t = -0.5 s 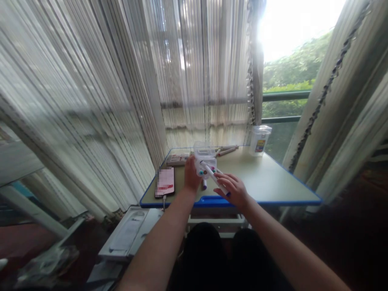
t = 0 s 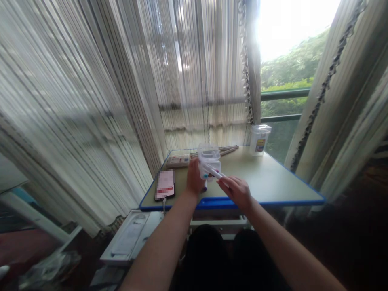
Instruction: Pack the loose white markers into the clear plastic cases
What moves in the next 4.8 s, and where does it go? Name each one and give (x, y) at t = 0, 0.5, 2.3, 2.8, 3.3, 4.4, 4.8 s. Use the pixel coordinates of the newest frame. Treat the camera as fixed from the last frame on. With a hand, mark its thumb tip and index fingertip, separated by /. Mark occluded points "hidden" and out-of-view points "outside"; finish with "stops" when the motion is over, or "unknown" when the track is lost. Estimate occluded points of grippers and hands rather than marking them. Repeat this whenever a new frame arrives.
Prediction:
clear plastic marker case with open lid: (210, 163) (211, 163) (206, 164) (192, 159) (200, 162) (193, 161) (197, 163)
white marker with blue cap: (217, 174) (220, 173) (208, 168) (193, 162) (201, 166) (195, 166) (198, 166)
left hand: (210, 170)/(203, 160) (209, 171)/(204, 159) (205, 168)/(199, 159) (194, 163)/(186, 157) (199, 166)/(194, 159) (193, 166)/(186, 159) (197, 167)/(189, 159)
right hand: (220, 182)/(219, 181) (225, 179)/(223, 174) (220, 178)/(231, 157) (212, 190)/(207, 178) (215, 188)/(208, 180) (201, 177)/(199, 177) (201, 183)/(200, 177)

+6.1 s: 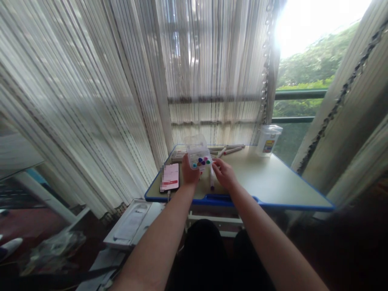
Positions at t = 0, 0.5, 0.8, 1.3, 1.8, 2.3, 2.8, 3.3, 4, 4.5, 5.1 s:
clear plastic marker case with open lid: (200, 156) (199, 156) (199, 156) (199, 157) (202, 159) stops
white marker with blue cap: (201, 160) (201, 160) (201, 160) (202, 160) (205, 164) (205, 163) (208, 163) (208, 164) hidden hidden hidden
white marker with orange-red cap: (215, 161) (226, 157) (232, 156) (233, 156) (215, 162) (217, 164) (218, 163) (212, 160) (211, 161) (208, 163) (202, 163)
right hand: (213, 165)/(211, 160) (240, 159)/(233, 157) (252, 160)/(243, 158) (256, 162)/(247, 159) (223, 171)/(220, 164) (223, 173)/(222, 167) (224, 171)/(224, 164) (221, 170)/(220, 166) (221, 170)/(219, 167) (213, 172)/(209, 169) (218, 168)/(215, 161)

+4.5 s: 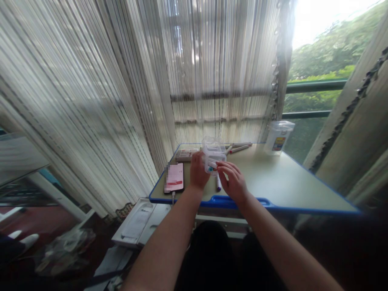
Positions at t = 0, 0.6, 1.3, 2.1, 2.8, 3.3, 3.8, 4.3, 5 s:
clear plastic marker case with open lid: (214, 158) (211, 159) (203, 155) (202, 155) (202, 154) (203, 155) (204, 155) (209, 157) (210, 157)
white marker with orange-red cap: (214, 163) (207, 163) (200, 160) (199, 159) (199, 158) (200, 160) (202, 159) (207, 161) (206, 161)
white marker with black cap: hidden hidden hidden (211, 178) (227, 167) (235, 157) (232, 156) (224, 159) (219, 157)
left hand: (210, 162)/(206, 156) (205, 162)/(202, 154) (199, 160)/(194, 153) (199, 159)/(198, 153) (197, 159)/(195, 154) (200, 159)/(195, 154) (202, 159)/(196, 153) (206, 160)/(200, 153) (205, 160)/(201, 155)
right hand: (220, 173)/(216, 170) (225, 169)/(222, 161) (208, 185)/(205, 174) (211, 184)/(208, 179) (223, 165)/(225, 165) (251, 163)/(253, 164) (251, 163)/(255, 165) (233, 167)/(239, 166) (233, 165)/(232, 156)

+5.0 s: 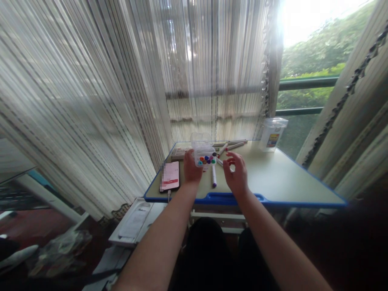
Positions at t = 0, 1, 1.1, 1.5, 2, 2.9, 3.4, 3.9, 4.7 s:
clear plastic marker case with open lid: (204, 154) (200, 152) (200, 153) (200, 153) (201, 154) (194, 150) (194, 150) (195, 151) (202, 152)
white marker with black cap: (214, 154) (207, 151) (208, 151) (208, 151) (208, 150) (202, 148) (202, 148) (202, 148) (209, 151)
white marker with pink-red cap: (204, 169) hidden hidden hidden hidden (206, 170) (213, 160) (215, 151) (224, 161)
right hand: (226, 162)/(226, 153) (201, 182)/(201, 169) (201, 182)/(201, 171) (204, 185)/(201, 171) (206, 183)/(204, 176) (212, 175)/(212, 174) (222, 162)/(219, 163) (224, 159)/(226, 157) (219, 165)/(215, 164)

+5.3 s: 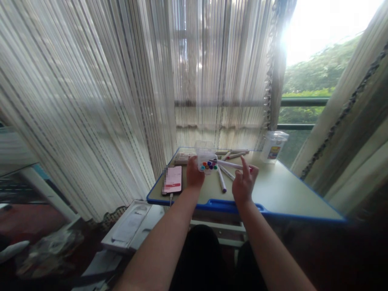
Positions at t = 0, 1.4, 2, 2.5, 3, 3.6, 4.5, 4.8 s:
clear plastic marker case with open lid: (207, 160) (211, 162) (210, 162) (210, 163) (210, 160) (216, 162) (237, 153) (240, 146)
white marker with black cap: (215, 161) (219, 162) (218, 161) (216, 161) (218, 157) (225, 159) (245, 141) (248, 135)
white marker with pink-red cap: (234, 166) (214, 162) (212, 162) (211, 162) (213, 158) (219, 159) hidden hidden
left hand: (201, 164)/(199, 158) (205, 165)/(203, 158) (212, 167)/(204, 159) (210, 167)/(204, 158) (209, 167)/(207, 158) (213, 171)/(210, 160) (205, 156)/(208, 151) (207, 149)/(210, 144)
right hand: (239, 170)/(239, 158) (220, 173)/(224, 158) (213, 176)/(214, 164) (215, 176)/(215, 162) (214, 176)/(219, 158) (216, 174)/(217, 161) (238, 159)/(240, 149) (241, 150)/(242, 145)

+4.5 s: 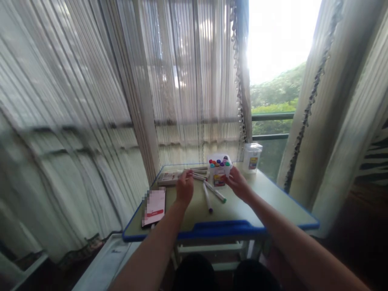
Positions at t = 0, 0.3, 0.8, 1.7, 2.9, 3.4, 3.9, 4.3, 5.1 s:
clear plastic marker case with open lid: (219, 171) (223, 163) (226, 163) (220, 168) hidden (242, 167) (246, 164) (246, 165) (230, 169)
white marker with black cap: (226, 158) (229, 151) (233, 155) (225, 165) hidden hidden hidden hidden (236, 162)
white marker with yellow cap: (199, 177) (199, 177) (199, 177) (199, 177) (196, 175) (197, 174) (200, 165) (202, 163) (205, 165)
left hand: (190, 176)/(192, 171) (192, 168)/(195, 163) (197, 176)/(203, 170) (216, 176)/(215, 164) (200, 177)/(203, 177) (199, 176)/(202, 177) (201, 171)/(206, 167) (203, 170)/(208, 163) (209, 165)/(210, 161)
right hand: (222, 177)/(222, 166) (224, 167)/(225, 161) (226, 169)/(228, 164) (224, 176)/(225, 163) unknown

